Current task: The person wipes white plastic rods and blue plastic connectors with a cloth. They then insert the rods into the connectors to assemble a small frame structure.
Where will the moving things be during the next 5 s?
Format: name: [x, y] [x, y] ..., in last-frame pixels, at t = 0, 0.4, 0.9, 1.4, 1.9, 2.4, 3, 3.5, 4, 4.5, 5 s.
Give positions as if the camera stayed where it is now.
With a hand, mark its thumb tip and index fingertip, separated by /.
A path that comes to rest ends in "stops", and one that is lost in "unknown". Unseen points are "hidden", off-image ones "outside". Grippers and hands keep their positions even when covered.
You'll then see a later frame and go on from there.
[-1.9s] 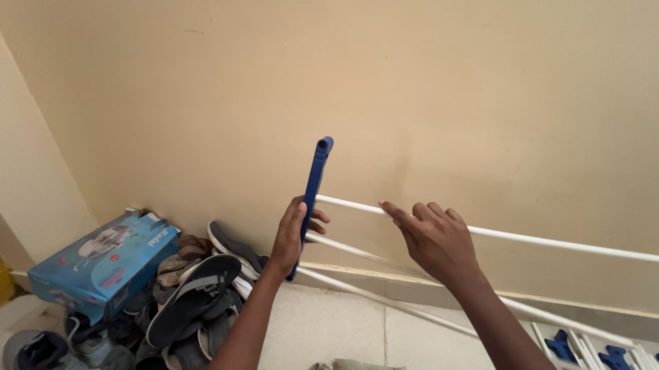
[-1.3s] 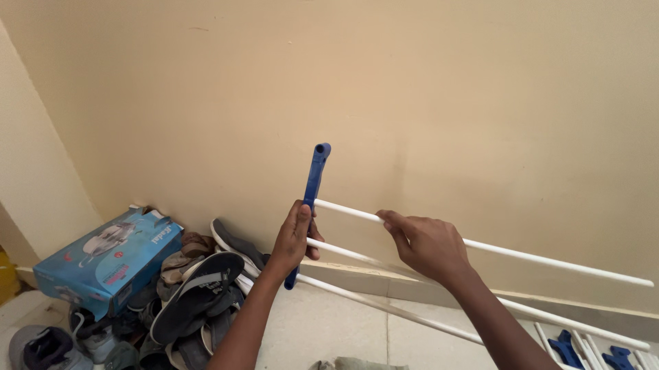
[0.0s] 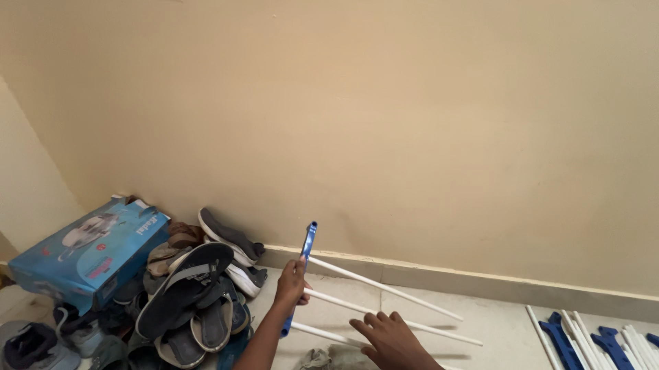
blue connector with three white rods attached: [371, 311] [380, 314] [380, 312] [374, 314] [380, 315] [367, 331] stops
grey-green cloth: [335, 360] [335, 360] [335, 360] [353, 334] [400, 324] [375, 334] [386, 349] [372, 352] stops
white plastic rod: [542, 338] [542, 338] [542, 338] [542, 338] [542, 338] [542, 338] [542, 338] [542, 346] [515, 290] [414, 242] [328, 256]
left hand: [303, 257]/[304, 270] [315, 275]/[315, 284] [308, 309]/[305, 286] [305, 314]/[308, 296] [326, 313]/[322, 293] [370, 304]/[365, 288] [397, 344]/[384, 314] [404, 319]/[391, 296] [414, 273]/[402, 260] [386, 160]/[377, 149] [341, 171]/[341, 165]
right hand: [364, 352]/[355, 322] [381, 346]/[376, 338] [358, 356]/[356, 349] [370, 338]/[362, 329] [408, 308]/[399, 299] [427, 304]/[432, 292] [536, 355]/[551, 348] outside [514, 312]/[519, 302] [414, 265]/[416, 252] [327, 282]/[339, 253]

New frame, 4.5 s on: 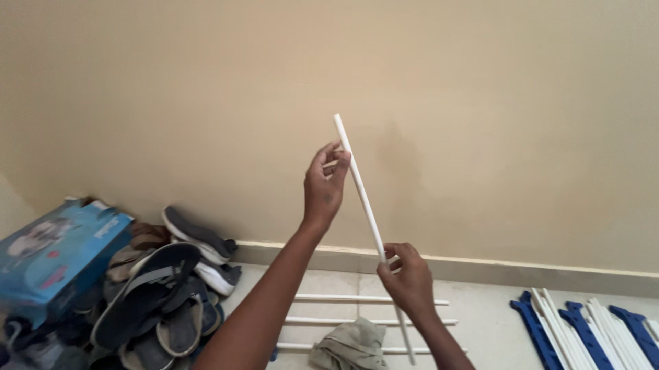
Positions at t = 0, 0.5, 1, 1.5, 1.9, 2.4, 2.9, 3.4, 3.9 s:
grey-green cloth: [350, 346] [350, 346] [350, 346] [350, 346] [350, 346] [350, 346] [350, 346] [348, 354] [371, 330]
white plastic rod: [377, 241] [286, 259] [288, 286] [292, 295] [291, 298] [296, 299] [293, 295] [291, 302] [287, 300]
left hand: [348, 153]/[339, 142] [297, 167]/[298, 160] [299, 217]/[300, 207] [307, 235]/[306, 223] [309, 240]/[276, 187] [316, 241]/[299, 192] [292, 201]/[300, 196] [293, 213]/[297, 198] [287, 217]/[298, 198]
right hand: [382, 263]/[385, 250] [288, 288]/[302, 255] [297, 258]/[302, 245] [306, 266]/[309, 271] [345, 265]/[344, 267] [402, 368]/[398, 365] [370, 360]/[369, 339] [365, 368]/[361, 344] [368, 297]/[362, 295]

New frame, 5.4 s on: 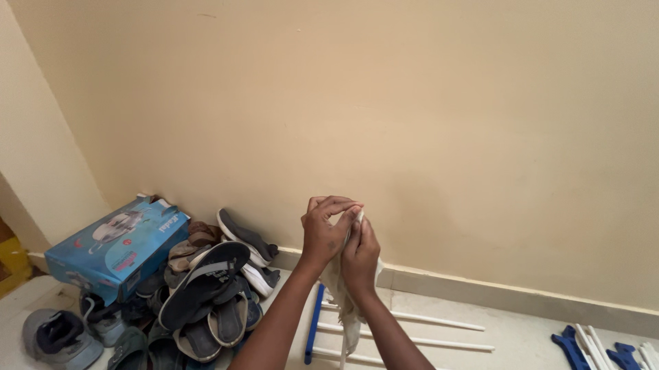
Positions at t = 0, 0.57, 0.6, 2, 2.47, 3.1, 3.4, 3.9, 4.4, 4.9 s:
grey-green cloth: [344, 298] [335, 325] [336, 327] [329, 345] [332, 343] [328, 291] [329, 303] [326, 308] [323, 294] [328, 297]
left hand: [358, 209]/[359, 205] [362, 212]/[355, 208] [362, 211]/[355, 207] [348, 220]/[343, 189] [340, 217]/[345, 201] [341, 220]/[351, 201] [351, 221]/[356, 202] [357, 221]/[355, 204] [340, 216]/[341, 192] [344, 217]/[348, 203]
right hand: [355, 225]/[350, 218] [349, 288]/[343, 290] [349, 290]/[342, 292] [342, 307]/[344, 296] [344, 306]/[346, 298] [353, 206]/[339, 206] [362, 205]/[345, 202] [364, 209]/[349, 208] [355, 228]/[336, 222] [354, 212]/[339, 211]

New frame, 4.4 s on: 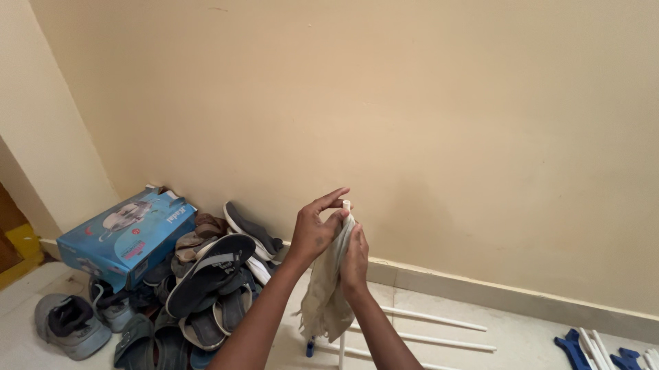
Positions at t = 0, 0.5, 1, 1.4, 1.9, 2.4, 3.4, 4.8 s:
grey-green cloth: [327, 288] [332, 290] [329, 314] [332, 325] [327, 339] [324, 346] [333, 317] [383, 270]
left hand: [346, 213]/[348, 189] [351, 214]/[354, 200] [348, 210]/[356, 209] [347, 199]/[359, 211] [345, 194]/[353, 217] [337, 194]/[348, 216] [337, 197]/[347, 220] [338, 201]/[354, 225]
right hand: [360, 225]/[342, 218] [360, 209]/[346, 208] [352, 244]/[342, 236] [349, 262]/[341, 260] [346, 302]/[346, 298] [335, 336]/[345, 323] [345, 259]/[342, 254] [378, 194]/[383, 198]

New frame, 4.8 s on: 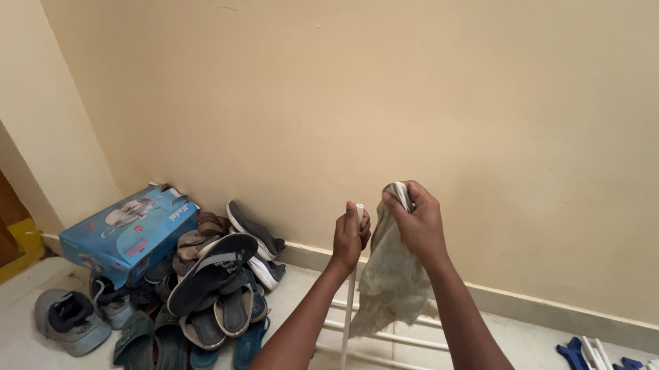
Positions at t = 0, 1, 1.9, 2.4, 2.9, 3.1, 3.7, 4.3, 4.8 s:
grey-green cloth: [391, 272] [377, 288] [360, 324] [333, 351] [354, 329] [355, 322] [347, 332] [339, 351] [338, 343]
left hand: [346, 202]/[361, 227] [353, 207]/[370, 225] [344, 197]/[355, 221] [341, 197]/[352, 222] [362, 199]/[365, 228] [364, 199]/[366, 228] [359, 196]/[362, 226] [353, 198]/[358, 226] [360, 200]/[364, 229]
right hand: [387, 196]/[392, 200] [359, 209]/[367, 207] [365, 257]/[359, 250] [341, 331]/[340, 325] [356, 280]/[354, 281] [365, 257]/[363, 242] [357, 268]/[353, 272] [346, 314]/[348, 308] [338, 337]/[342, 324]

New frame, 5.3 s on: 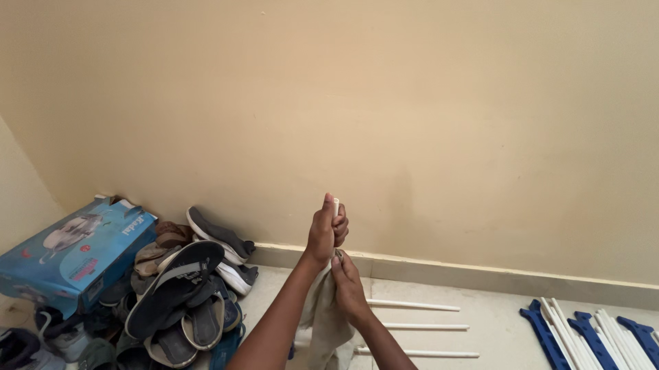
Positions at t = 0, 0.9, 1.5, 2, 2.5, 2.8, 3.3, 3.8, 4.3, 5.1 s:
grey-green cloth: [327, 319] [315, 347] [326, 322] [316, 349] [377, 347] [441, 329] [506, 306] [414, 272] [394, 285] [359, 251]
white plastic rod: [329, 284] [329, 282] [330, 283] [330, 287] [316, 269] [347, 273] [400, 282] [373, 276] [356, 282] [342, 282]
left hand: [324, 194]/[332, 223] [323, 191]/[329, 221] [325, 193]/[332, 222] [329, 196]/[335, 225] [209, 213]/[236, 224] [236, 269]/[239, 265] [377, 293]/[377, 294] [382, 266]/[381, 269] [349, 248]/[356, 277] [336, 248]/[357, 249]
right hand: [336, 259]/[325, 256] [324, 331]/[326, 322] [336, 255]/[327, 247] [327, 321]/[330, 311] [400, 319]/[399, 317] [461, 274]/[459, 269] [476, 237]/[460, 237] [455, 200]/[444, 199] [432, 209]/[414, 210] [385, 217]/[366, 208]

